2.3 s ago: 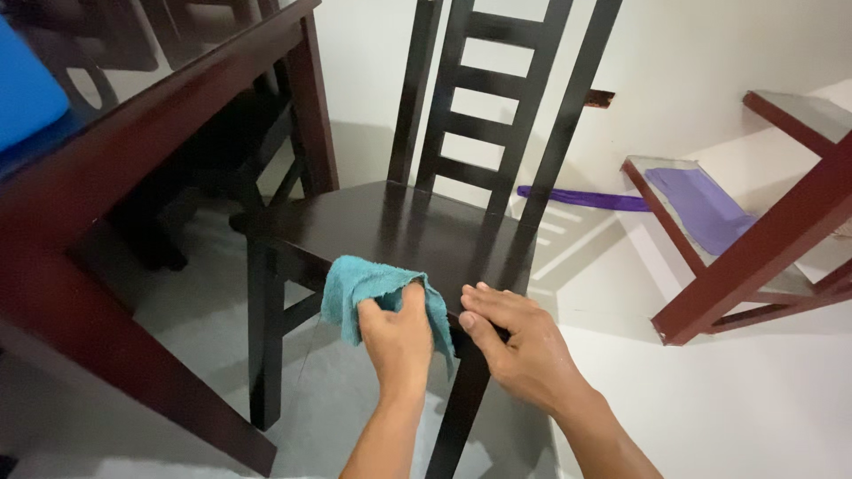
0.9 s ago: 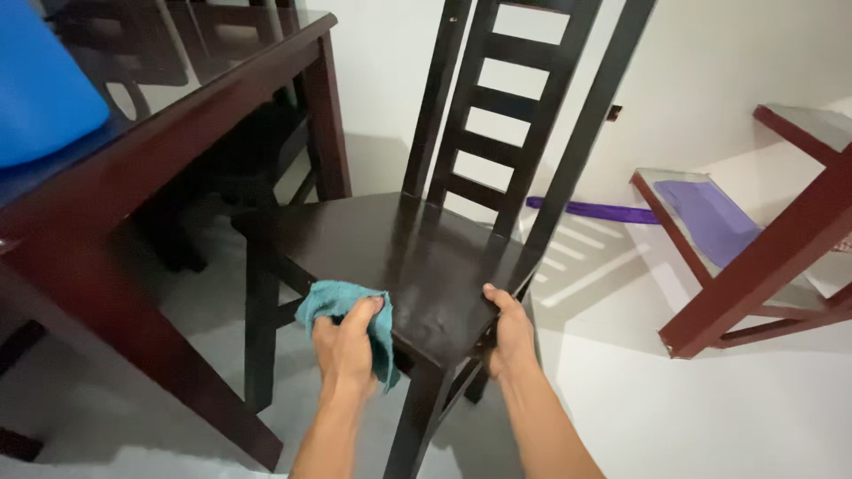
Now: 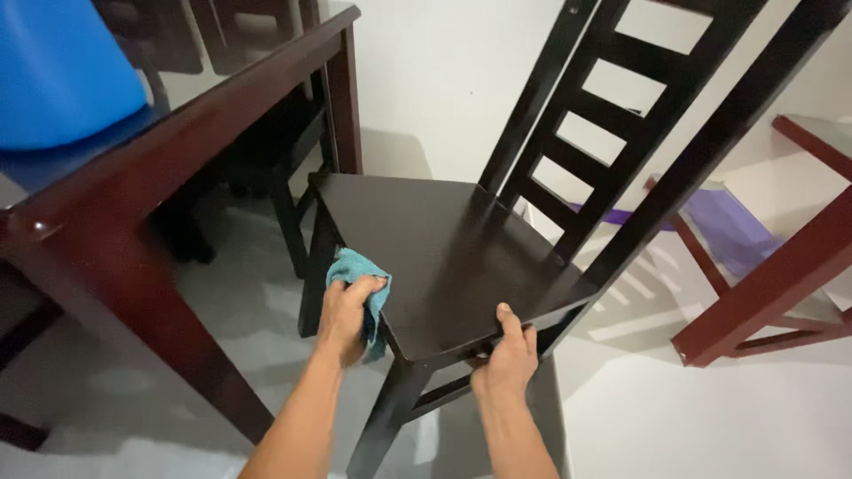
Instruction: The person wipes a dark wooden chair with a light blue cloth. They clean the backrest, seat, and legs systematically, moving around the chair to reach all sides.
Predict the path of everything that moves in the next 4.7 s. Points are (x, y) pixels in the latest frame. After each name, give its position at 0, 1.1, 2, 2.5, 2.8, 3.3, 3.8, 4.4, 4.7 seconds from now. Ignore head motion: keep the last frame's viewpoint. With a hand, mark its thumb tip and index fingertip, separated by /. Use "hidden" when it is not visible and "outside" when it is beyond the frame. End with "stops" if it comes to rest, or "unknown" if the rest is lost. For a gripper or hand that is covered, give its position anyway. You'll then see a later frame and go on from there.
light blue cloth: (359, 273) (330, 273) (331, 274) (485, 301) (500, 334) (451, 336) (441, 348) (516, 315) (530, 307)
dark wooden ladder-back chair: (459, 253) (449, 251) (444, 252) (434, 247) stops
left hand: (377, 281)/(374, 277) (338, 277)/(351, 277) (342, 269)/(338, 274) (475, 325)/(465, 324) (413, 319)/(399, 288) (380, 327)/(365, 303) stops
right hand: (503, 310)/(506, 309) (456, 306)/(488, 304) (452, 312)/(486, 309) (466, 324)/(471, 309) (507, 336)/(499, 331) (438, 341)/(440, 327) (455, 345)/(462, 336) (521, 306)/(517, 299) (552, 291)/(532, 288)

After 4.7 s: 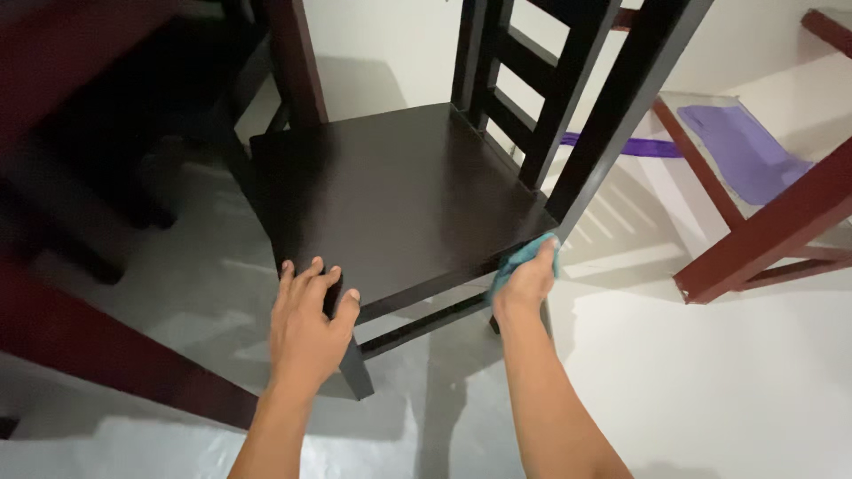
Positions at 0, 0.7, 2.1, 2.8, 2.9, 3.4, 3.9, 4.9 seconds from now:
light blue cloth: (524, 259) (373, 339) (396, 336) (477, 308) (475, 301) (510, 295) (496, 287) (396, 336)
left hand: (351, 296)/(334, 273) (349, 294)/(327, 274) (327, 295)/(284, 267) (329, 299)/(317, 289) (329, 293)/(319, 294) (333, 294)/(337, 308) (327, 298)/(325, 302) (333, 294)/(334, 294)
right hand: (550, 241)/(527, 238) (383, 340)/(380, 335) (398, 371)/(395, 360) (489, 308)/(495, 283) (486, 304)/(492, 282) (552, 281)/(543, 291) (490, 309)/(499, 288) (394, 358)/(380, 342)

